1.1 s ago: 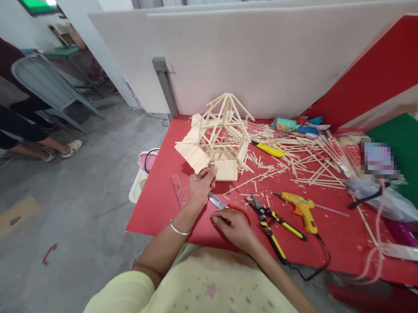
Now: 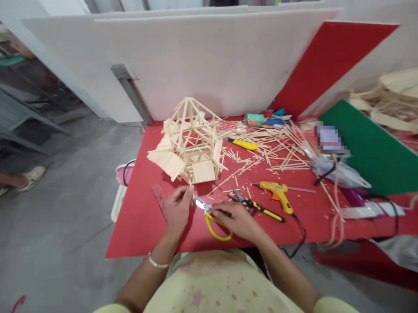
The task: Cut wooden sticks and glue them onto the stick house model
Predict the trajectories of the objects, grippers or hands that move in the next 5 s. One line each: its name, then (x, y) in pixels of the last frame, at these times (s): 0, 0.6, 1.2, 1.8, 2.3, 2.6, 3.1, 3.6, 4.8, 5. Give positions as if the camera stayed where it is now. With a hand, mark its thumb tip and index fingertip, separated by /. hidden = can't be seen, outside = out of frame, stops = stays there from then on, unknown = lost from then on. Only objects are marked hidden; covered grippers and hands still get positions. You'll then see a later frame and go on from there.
short wooden stick: (191, 185) (186, 202) stops
short wooden stick: hidden hidden (230, 193) (194, 190) (192, 182) (193, 179) (193, 179) (193, 180) (204, 213) (211, 209)
left hand: (197, 190)/(197, 196) (231, 185)/(226, 185) (232, 200)/(235, 203) (192, 187)/(194, 189) (191, 175)/(191, 178) (192, 173)/(192, 176) (193, 173)/(193, 176) (193, 172)/(193, 176) (205, 217)/(203, 217) (213, 214)/(213, 215)
right hand: (216, 211)/(211, 215) (261, 152)/(262, 154) (260, 151)/(258, 150) (192, 200)/(193, 208) (190, 193)/(191, 203) (192, 190)/(192, 200) (193, 184)/(191, 195) (194, 184)/(192, 194) (208, 218)/(222, 223) (217, 211)/(226, 221)

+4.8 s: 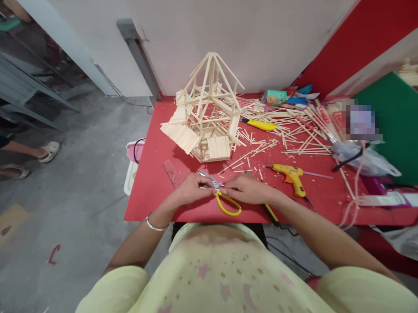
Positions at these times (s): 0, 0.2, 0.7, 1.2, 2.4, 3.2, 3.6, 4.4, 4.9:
black and yellow cutting pliers: (270, 211) (270, 211) (262, 192) (284, 193) (258, 191) (266, 199) (259, 208) (255, 184) (255, 184)
short wooden stick: (217, 188) (224, 185) (240, 177) (240, 169) (249, 172) (246, 176) (237, 178) (228, 174) (204, 172)
left hand: (218, 192)/(217, 192) (226, 189)/(226, 190) (237, 178)/(236, 182) (239, 171)/(237, 176) (245, 178)/(246, 186) (247, 177)/(245, 183) (238, 177)/(239, 182) (229, 177)/(230, 180) (203, 173)/(204, 172)
right hand: (222, 192)/(235, 198) (230, 187)/(239, 197) (257, 207)/(269, 184) (289, 191)/(266, 197) (262, 207)/(253, 183) (273, 216)/(256, 196) (267, 230)/(247, 214) (238, 201)/(231, 193) (231, 205)/(229, 181)

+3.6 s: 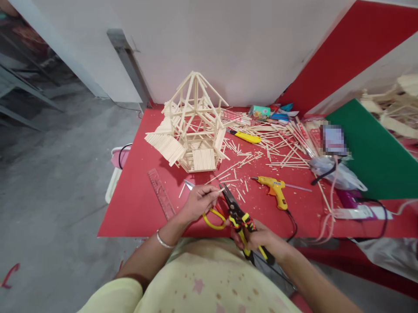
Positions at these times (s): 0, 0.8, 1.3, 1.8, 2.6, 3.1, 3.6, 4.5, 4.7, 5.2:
black and yellow cutting pliers: (240, 223) (237, 198) stops
short wooden stick: (219, 191) (211, 187) (187, 185) (185, 190) (185, 192) (184, 191) stops
left hand: (221, 191)/(222, 196) (212, 191)/(213, 193) (186, 187)/(188, 185) (187, 192)/(191, 194) (187, 193)/(190, 197) (186, 193)/(191, 196) (185, 193)/(190, 198) (184, 192)/(186, 201) (184, 193)/(186, 202) (184, 193)/(186, 198)
right hand: (248, 247)/(229, 229) (221, 216)/(215, 207) (214, 219)/(214, 194) (208, 211)/(209, 195) (202, 217)/(206, 200) (203, 216)/(207, 198) (203, 218)/(203, 199) (201, 216)/(203, 200) (203, 214)/(205, 202) (202, 213)/(205, 200)

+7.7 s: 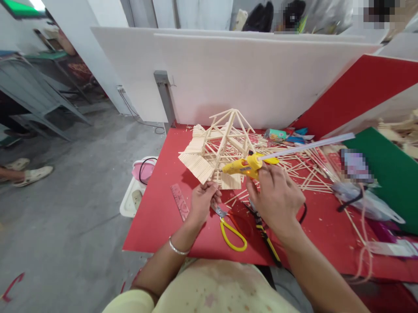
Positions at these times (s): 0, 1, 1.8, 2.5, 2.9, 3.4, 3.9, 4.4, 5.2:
yellow hot glue gun: (249, 166) (243, 169) (247, 166) (247, 166) (247, 165) (259, 167) (278, 182) (259, 174) (251, 168)
right hand: (253, 179)/(258, 165) (253, 180)/(253, 164) (253, 178)/(257, 164) (252, 177)/(256, 164) (252, 177)/(257, 164) (255, 181)/(271, 171) (266, 191)/(281, 191) (251, 184)/(266, 176) (248, 180)/(258, 172)

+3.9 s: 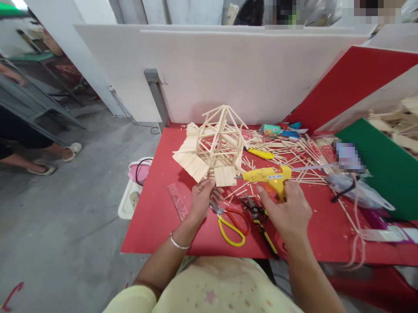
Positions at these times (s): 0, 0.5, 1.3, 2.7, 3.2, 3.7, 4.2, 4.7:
yellow hot glue gun: (271, 177) (251, 170) (243, 166) stops
short wooden stick: (210, 172) (209, 174) (210, 174) (215, 181) stops
left hand: (215, 180)/(218, 188) (217, 183)/(219, 187) (217, 186)/(217, 184) (223, 187)/(222, 189) stops
right hand: (260, 186)/(275, 185) (246, 180)/(259, 171) (242, 176)/(252, 168) stops

